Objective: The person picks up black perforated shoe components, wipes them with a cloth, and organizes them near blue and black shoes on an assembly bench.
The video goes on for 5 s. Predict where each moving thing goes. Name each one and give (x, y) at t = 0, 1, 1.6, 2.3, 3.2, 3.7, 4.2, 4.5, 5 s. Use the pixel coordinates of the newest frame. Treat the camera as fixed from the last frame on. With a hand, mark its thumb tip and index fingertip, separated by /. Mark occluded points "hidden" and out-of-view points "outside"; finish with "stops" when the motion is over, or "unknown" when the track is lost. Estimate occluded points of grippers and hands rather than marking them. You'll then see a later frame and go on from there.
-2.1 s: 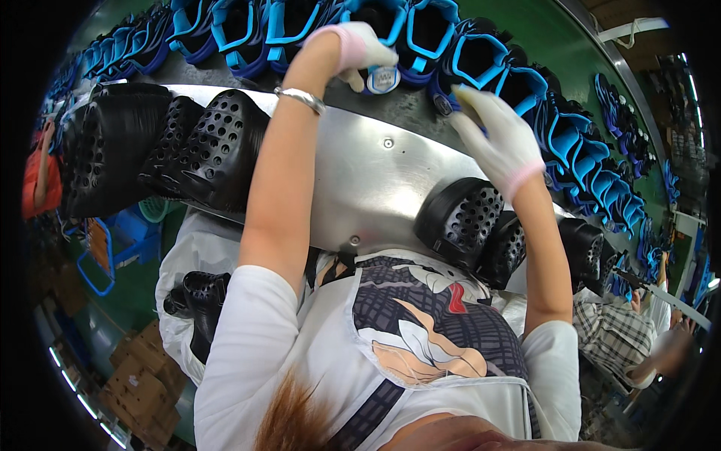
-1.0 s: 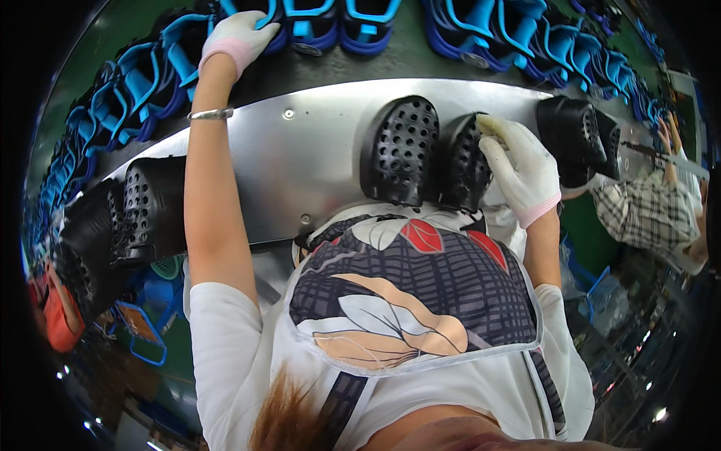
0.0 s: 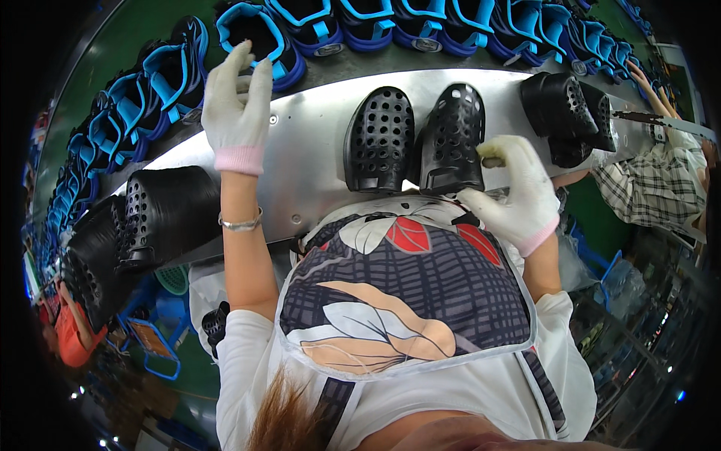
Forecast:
black perforated shoe insert: (456, 135) (301, 96) (326, 80) (233, 52) hidden hidden hidden hidden hidden
blue and black sneaker: (257, 43) (257, 43) (243, 42) (230, 56) (207, 61) (189, 51) (149, 80) stops
blue and black sneaker: (310, 23) (310, 23) (310, 23) (310, 23) (310, 23) (310, 23) (256, 15) (260, 24) (259, 23)
blue and black sneaker: (366, 20) (366, 20) (366, 20) (366, 20) (366, 20) (366, 20) (321, 4) (334, 4) (346, 5)
left hand: (266, 63)/(249, 46) (277, 103)/(293, 74) (258, 80)/(245, 62) (270, 76)/(263, 72) (273, 83)/(266, 88) (219, 69)/(215, 64) (281, 44)/(268, 38) (291, 53)/(279, 49) (268, 21)/(263, 26)
right hand: (464, 193)/(481, 150) (332, 148)/(352, 115) (356, 129)/(376, 106) (228, 42)/(267, 14) (216, 70)/(229, 58) (324, 36)/(327, 27) (314, 49)/(320, 31) (336, 39)/(350, 25) (367, 35)/(365, 17)

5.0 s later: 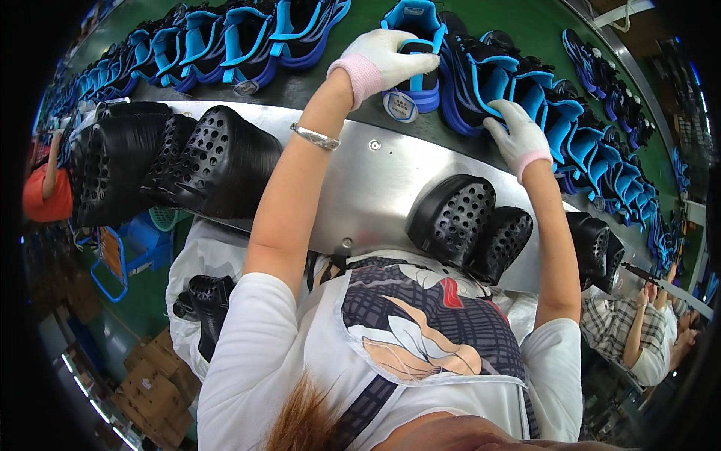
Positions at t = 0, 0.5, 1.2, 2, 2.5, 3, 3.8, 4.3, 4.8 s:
black perforated shoe insert: (462, 218) (462, 218) (458, 212) (484, 218) (451, 206) (436, 173) hidden hidden hidden
blue and black sneaker: (411, 51) (401, 71) (431, 58) (414, 57) (405, 50) (405, 50) (394, 44) (389, 43) (384, 40)
blue and black sneaker: (479, 81) (459, 73) stops
left hand: (436, 64)/(420, 60) (404, 106)/(394, 86) (440, 96)/(420, 86) (417, 108)/(409, 70) (452, 155)/(473, 148) (446, 124)/(439, 116) (421, 106)/(412, 91) (421, 103)/(402, 112) (419, 100)/(398, 101)
right hand: (488, 121)/(492, 105) (455, 264)/(475, 223) (431, 263)/(444, 248) (474, 252)/(492, 237) (468, 266)/(491, 231) (434, 217)/(451, 193) (412, 61)/(429, 63) (405, 58)/(407, 56) (396, 58)/(394, 53)

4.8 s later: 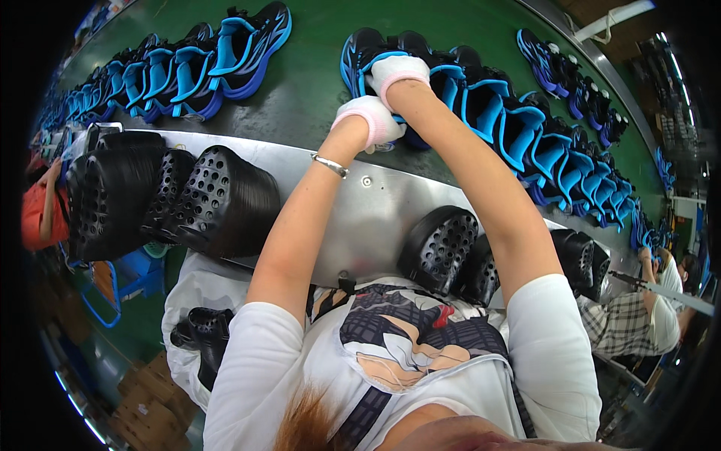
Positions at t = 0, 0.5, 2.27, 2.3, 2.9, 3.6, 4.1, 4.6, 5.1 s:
black perforated shoe insert: (484, 274) (484, 274) (427, 178) (424, 175) (427, 143) (384, 62) hidden hidden hidden
blue and black sneaker: (370, 68) (361, 72) (320, 81) stops
blue and black sneaker: (417, 51) (417, 51) (417, 51) (417, 51) (417, 51) (372, 53) (367, 56) (360, 74) (367, 106)
blue and black sneaker: (448, 85) (448, 85) (448, 85) (448, 85) (448, 85) (448, 85) (448, 85) (448, 85) (415, 73)
blue and black sneaker: (484, 107) (484, 107) (484, 107) (484, 107) (484, 107) hidden hidden (461, 112) (469, 103)
left hand: (404, 129)/(384, 130) (382, 108)/(361, 113) (436, 205)/(433, 167) (436, 204)/(431, 164) (427, 151)/(427, 143) (399, 110)/(388, 111) (396, 113)/(378, 116) (368, 118)/(352, 113) (437, 125)/(428, 113)
right hand: (381, 87)/(380, 82) (503, 197)/(506, 176) (433, 244)/(460, 214) (431, 241)/(459, 215) (438, 188)/(459, 181) (384, 68)/(406, 72) (369, 64)/(379, 63) (459, 105)/(468, 107) (456, 139)/(470, 137)

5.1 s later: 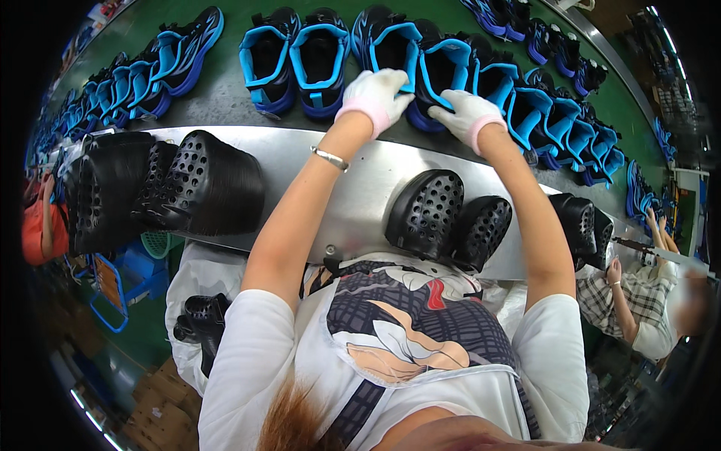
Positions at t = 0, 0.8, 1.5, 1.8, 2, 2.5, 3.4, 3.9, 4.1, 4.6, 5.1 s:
black perforated shoe insert: (434, 211) (434, 211) (437, 207) (441, 212) (449, 216) (399, 182) (361, 58) hidden hidden hidden hidden
blue and black sneaker: (389, 51) (392, 89) (376, 84) (376, 84) (376, 84) (376, 84) (349, 57) (340, 53) (330, 51) (311, 47) (300, 57)
blue and black sneaker: (443, 73) (342, 67) stops
left hand: (410, 97)/(401, 87) (398, 122)/(388, 87) (404, 148)/(408, 132) (402, 153)/(408, 138) (414, 152)/(422, 143) (379, 135)/(402, 122) (371, 112)/(363, 92) (370, 117)/(356, 118) (361, 117)/(348, 111) (345, 109)/(329, 109) (328, 92)/(317, 71)
right hand: (431, 110)/(447, 108) (437, 254)/(454, 210) (426, 246)/(445, 206) (432, 248)/(452, 210) (444, 267)/(466, 218) (417, 236)/(436, 178) (382, 68)/(407, 70) (354, 75)/(353, 69) (334, 77)/(333, 73) (307, 71)/(305, 67) (414, 141)/(415, 134)

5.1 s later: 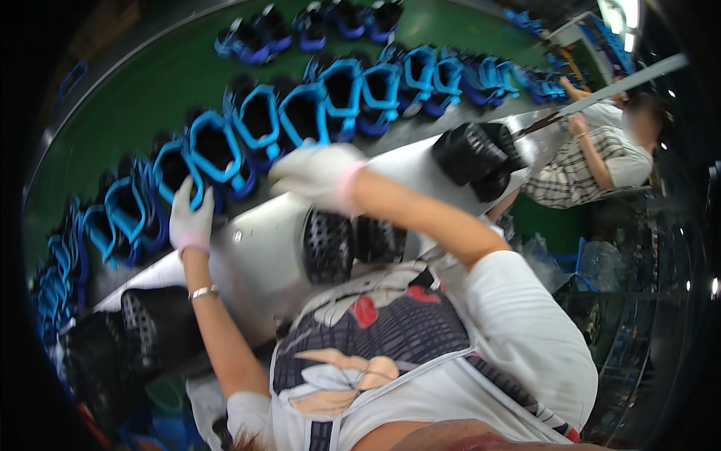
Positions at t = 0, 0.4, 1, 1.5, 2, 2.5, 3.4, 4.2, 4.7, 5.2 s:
black perforated shoe insert: (381, 237) (381, 237) (386, 223) (290, 240) (263, 218) (257, 216) (179, 164) hidden hidden hidden
blue and black sneaker: (175, 171) (165, 189) stops
blue and black sneaker: (220, 152) (220, 152) (220, 152) (220, 152) (220, 152) (220, 152) (180, 159) (183, 159) (180, 167) (182, 191)
blue and black sneaker: (304, 116) (304, 116) (304, 116) (304, 116) (304, 116) (304, 116) (304, 116) (304, 116) (304, 116) (271, 133)
left hand: (206, 190)/(189, 177) (233, 212)/(222, 188) (285, 219)/(283, 203) (277, 232)/(313, 201) (280, 221)/(268, 195) (266, 203)/(270, 192) (219, 183)/(211, 178) (217, 184)/(211, 193) (212, 187)/(204, 188) (218, 224)/(204, 213)
right hand: (281, 191)/(283, 183) (410, 216)/(406, 210) (389, 261)/(391, 222) (338, 285)/(314, 230) (309, 253)/(313, 207) (299, 235)/(305, 204) (183, 152)/(216, 130) (199, 162)/(197, 156) (171, 170)/(180, 160) (260, 189)/(261, 162)

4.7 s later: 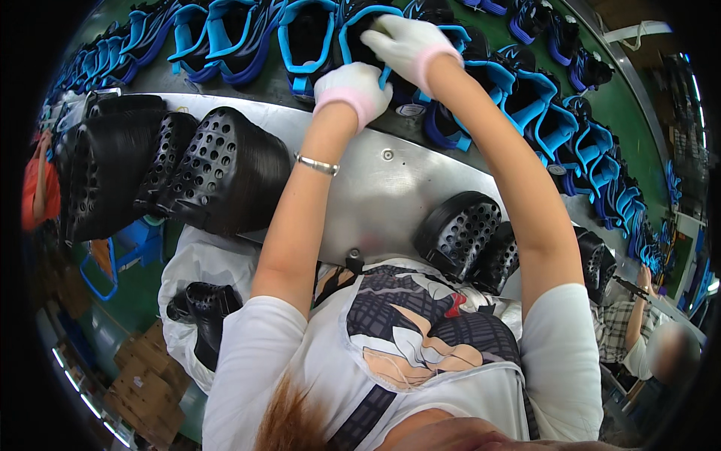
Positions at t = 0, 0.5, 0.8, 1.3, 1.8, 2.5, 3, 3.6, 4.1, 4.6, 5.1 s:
black perforated shoe insert: (469, 233) (469, 233) (469, 233) (469, 233) (469, 233) (469, 233) (469, 234) (470, 235) (476, 232) (495, 246) (448, 214)
blue and black sneaker: (367, 39) (362, 64) (364, 72) (348, 46) (339, 46) hidden hidden hidden hidden hidden hidden
blue and black sneaker: (448, 43) (448, 43) (448, 43) (448, 43) (402, 34) (425, 75) (426, 82) (410, 70) (416, 77) (400, 79) (400, 79)
blue and black sneaker: (482, 90) (469, 87) (465, 86) (475, 89) (492, 95) (502, 124) (496, 129) stops
left hand: (386, 85)/(372, 77) (371, 124)/(370, 104) (363, 142)/(369, 121) (355, 94)/(356, 74) (408, 80)/(402, 61) (442, 121)/(434, 103) (422, 44)/(412, 20) (409, 15)/(398, 19) (418, 61)/(404, 36) (455, 161)/(458, 142) (437, 159)/(443, 147)
right hand: (367, 36)/(375, 33) (439, 131)/(454, 107) (434, 127)/(454, 126) (455, 124)/(467, 119) (472, 133)/(481, 127) (489, 147)/(498, 125) (449, 278)/(470, 244) (454, 279)/(473, 254) (458, 269)/(485, 242) (487, 286)/(512, 260) (454, 258)/(478, 210)

